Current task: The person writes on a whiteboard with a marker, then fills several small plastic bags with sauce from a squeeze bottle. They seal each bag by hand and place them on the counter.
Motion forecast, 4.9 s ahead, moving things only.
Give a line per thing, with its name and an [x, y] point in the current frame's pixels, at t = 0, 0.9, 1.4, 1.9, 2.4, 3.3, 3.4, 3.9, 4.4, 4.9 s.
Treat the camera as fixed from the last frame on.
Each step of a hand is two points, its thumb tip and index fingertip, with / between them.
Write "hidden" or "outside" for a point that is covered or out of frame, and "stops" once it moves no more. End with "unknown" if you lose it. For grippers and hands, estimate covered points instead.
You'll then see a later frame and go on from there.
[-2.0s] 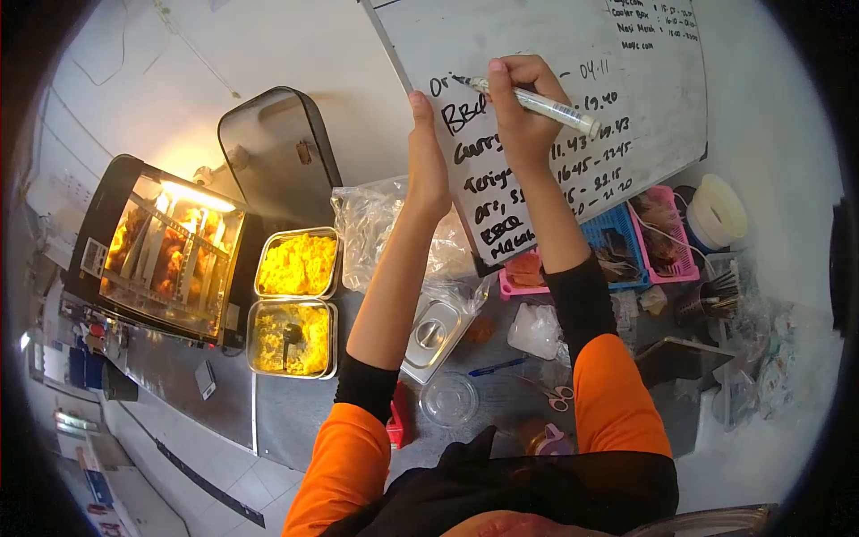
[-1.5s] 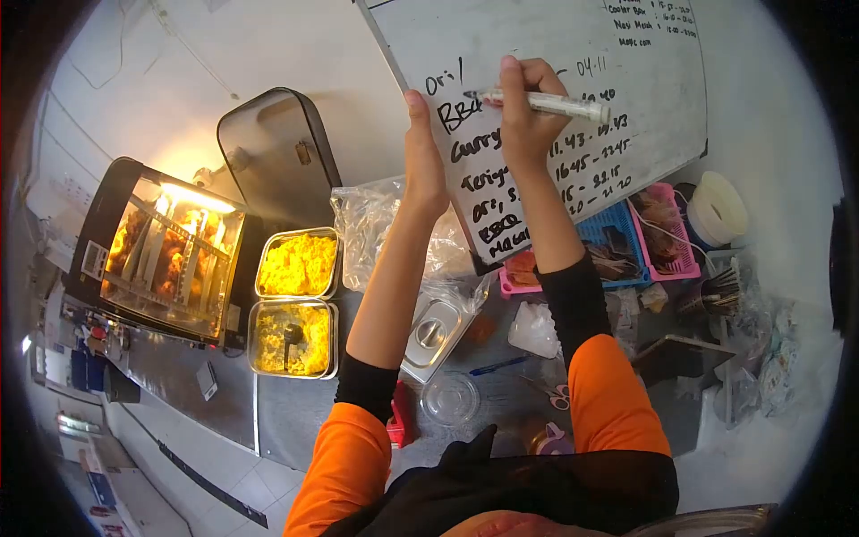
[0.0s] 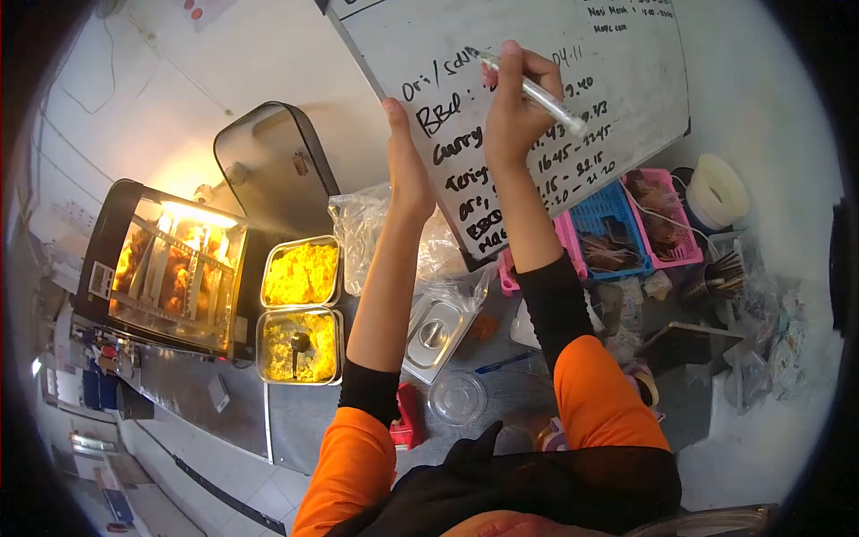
whiteboard: [526, 87] [523, 81] [525, 94] [564, 101] [562, 93] [562, 82] [562, 83] [560, 79] stops
white marker: [534, 91] [651, 109] [624, 269] [564, 46] [550, 58] [576, 64] [568, 60] [585, 72] [744, 246] [750, 477]
right hand: [509, 48]/[509, 62] [642, 61]/[639, 67] [586, 270]/[598, 253] [521, 42]/[534, 33] [512, 49]/[519, 44] [540, 42]/[553, 41] [538, 44]/[550, 41] [556, 41]/[569, 38] [758, 246]/[748, 224] [760, 477]/[770, 465]

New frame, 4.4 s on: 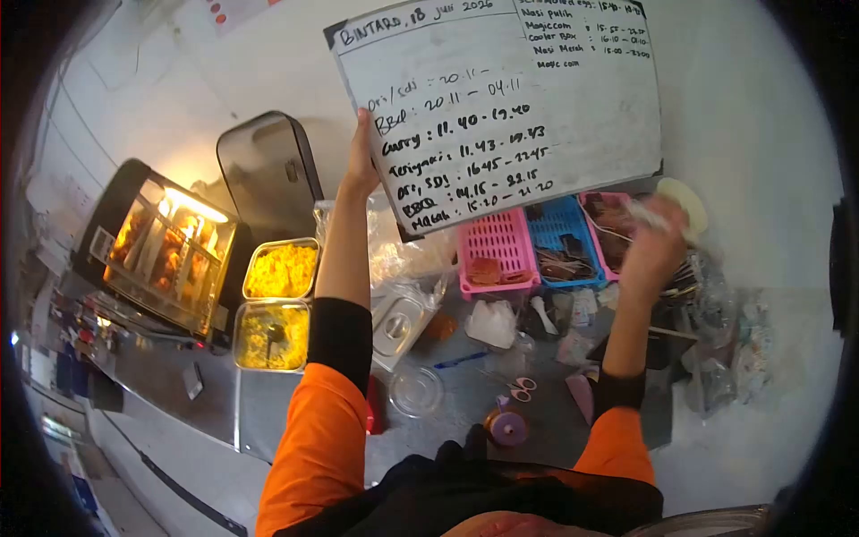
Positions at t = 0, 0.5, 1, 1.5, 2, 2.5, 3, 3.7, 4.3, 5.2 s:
whiteboard: [503, 101] [502, 101] [500, 101] [499, 101] [516, 106] [522, 110] [522, 110] [520, 106] [519, 103] [505, 88]
white marker: [652, 219] [716, 462] [701, 452] [686, 411] [626, 134] [549, 74] [558, 76] [572, 82] [620, 277] [623, 370]
right hand: [665, 217]/[655, 201] [728, 461]/[737, 448] [716, 441]/[712, 440] [704, 397]/[698, 404] [619, 118]/[612, 117] [517, 69]/[525, 70] [526, 68]/[535, 70] [538, 68]/[549, 70] [595, 255]/[608, 251] [617, 360]/[619, 352]

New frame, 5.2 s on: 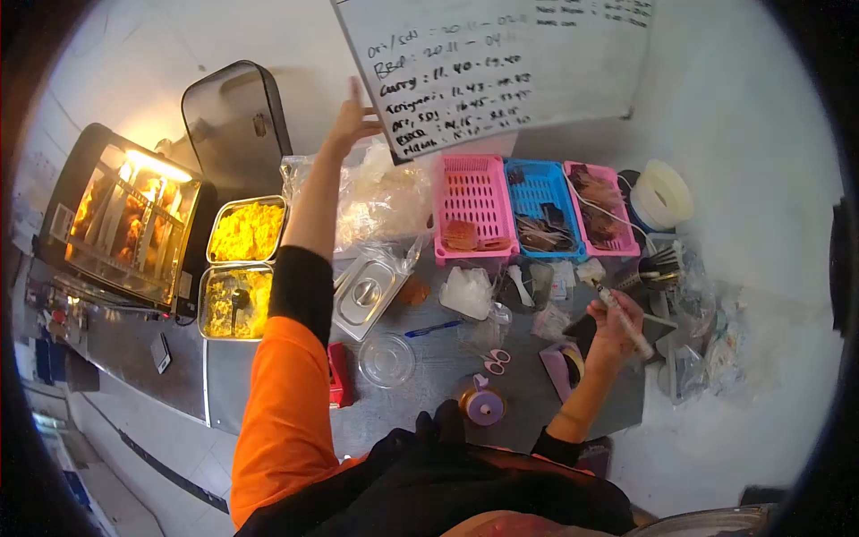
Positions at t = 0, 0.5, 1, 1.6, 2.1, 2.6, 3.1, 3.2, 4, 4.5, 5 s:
whiteboard: [499, 47] [715, 229] stops
white marker: [623, 320] [562, 351] [556, 450] [690, 272] hidden hidden hidden hidden hidden hidden hidden
black marker cap: hidden [415, 319] [461, 436] hidden hidden hidden hidden hidden hidden hidden hidden
small clear zip bag: hidden hidden hidden hidden hidden [496, 324] [512, 331] [521, 317] [715, 185] [715, 193] hidden
left hand: [356, 81]/[371, 93] [414, 334]/[414, 321] [455, 446]/[459, 426] [582, 427]/[586, 413] [483, 473]/[492, 460] [535, 455]/[525, 455] [599, 430]/[596, 425] [657, 458]/[655, 446] [707, 448]/[714, 447] [671, 519]/[687, 503] outside
right hand: [616, 309]/[618, 301] [552, 352]/[552, 333] [522, 444]/[533, 434] [679, 267]/[679, 264] [515, 358]/[510, 350] [500, 340]/[502, 330] [520, 336]/[521, 331] [531, 323]/[531, 320] [721, 177]/[717, 181] [722, 187]/[715, 182] [685, 375]/[678, 370]

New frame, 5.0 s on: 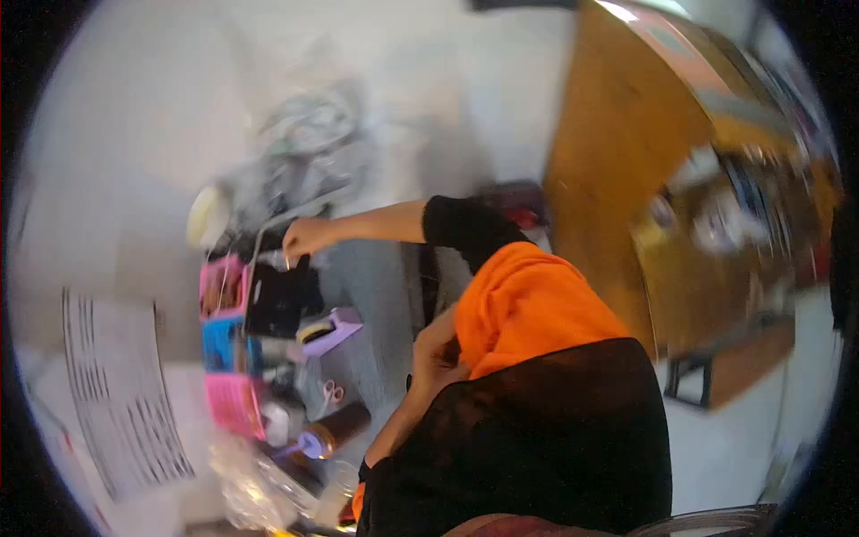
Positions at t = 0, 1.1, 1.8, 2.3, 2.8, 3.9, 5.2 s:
sauce squeeze bottle with purple cap: [333, 431] [333, 431] [333, 431] [333, 431] [333, 431] [333, 431] [310, 468]
small clear zip bag: hidden [365, 429] [368, 363] [294, 269] [332, 318] [347, 353] [370, 468]
left hand: [500, 345]/[502, 312] [624, 509]/[641, 508] [499, 352]/[516, 348] [471, 300]/[483, 298] [272, 367]/[276, 362] [299, 379]/[305, 382] [341, 516]/[323, 513]
right hand: [287, 257]/[289, 259] [381, 463]/[381, 456] [355, 378]/[359, 379] [268, 300]/[262, 298] [284, 342]/[272, 338] [308, 377]/[307, 378] [321, 468]/[276, 470]

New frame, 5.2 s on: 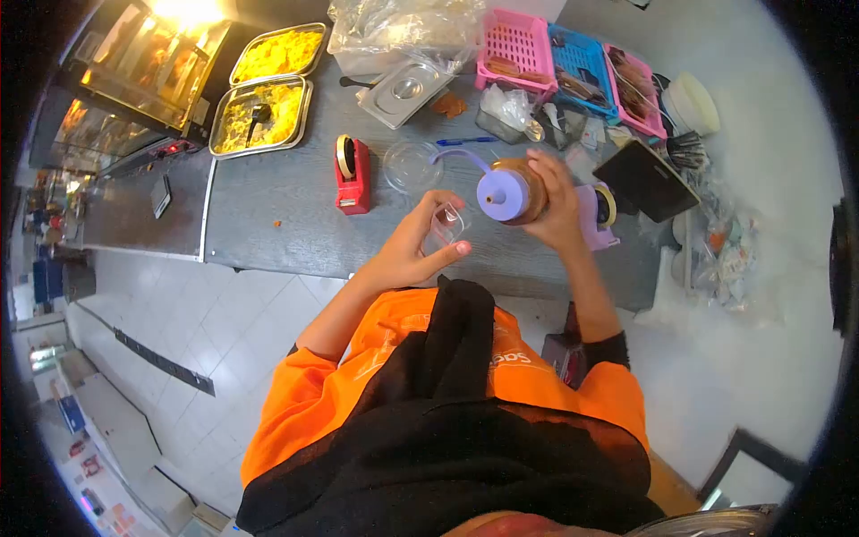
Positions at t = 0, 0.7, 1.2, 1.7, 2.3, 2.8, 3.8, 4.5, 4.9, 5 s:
sauce squeeze bottle with purple cap: [514, 192] [581, 181] [600, 197] [567, 197] [523, 205] stops
small clear zip bag: [447, 226] [466, 204] [466, 206] [466, 196] [505, 167] [554, 147] [562, 45] stops
small clear zip bag: hidden hidden hidden hidden hidden hidden hidden [539, 153] [588, 131] [568, 122]
left hand: [467, 248]/[458, 203] [459, 220]/[486, 203] [466, 199]/[506, 210] [494, 185]/[520, 198] [593, 170]/[638, 148] [619, 136]/[618, 128] [441, 139]/[433, 140] [498, 129]/[488, 126] [566, 157]/[560, 147] [565, 160]/[557, 151]
right hand: [512, 208]/[539, 156] [580, 192]/[541, 163] [605, 205]/[568, 167] [568, 221]/[591, 174] [579, 200]/[624, 167] [649, 143]/[649, 136] [574, 21]/[577, 18] [544, 150]/[544, 148] [620, 138]/[619, 131] [629, 151]/[635, 140]

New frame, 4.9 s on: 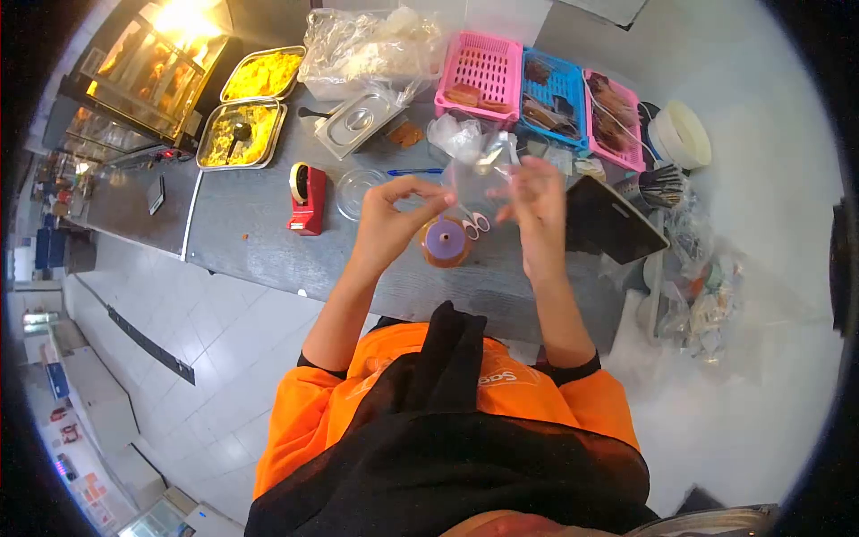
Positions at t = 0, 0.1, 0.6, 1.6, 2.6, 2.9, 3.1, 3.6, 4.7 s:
sauce squeeze bottle with purple cap: [446, 242] [446, 242] [445, 239] [443, 233] [484, 223] [485, 224] [470, 231] [439, 240] [453, 232]
small clear zip bag: [479, 172] [445, 165] [423, 231] [357, 255] [377, 268] [383, 262] [383, 255] [347, 233] [510, 202]
left hand: [448, 202]/[447, 191] [436, 207]/[431, 197] [427, 274]/[421, 276] [376, 273]/[365, 236] [387, 299]/[394, 253] [395, 291]/[400, 244] [395, 282]/[401, 240] [317, 228]/[423, 179] [489, 183]/[488, 181]
right hand: [518, 178]/[523, 169] [514, 195]/[525, 182] [426, 265]/[433, 259] [415, 245]/[468, 215] [472, 238]/[424, 223] [481, 236]/[434, 218] [474, 239]/[447, 209] [415, 257]/[460, 220] [536, 204]/[539, 196]

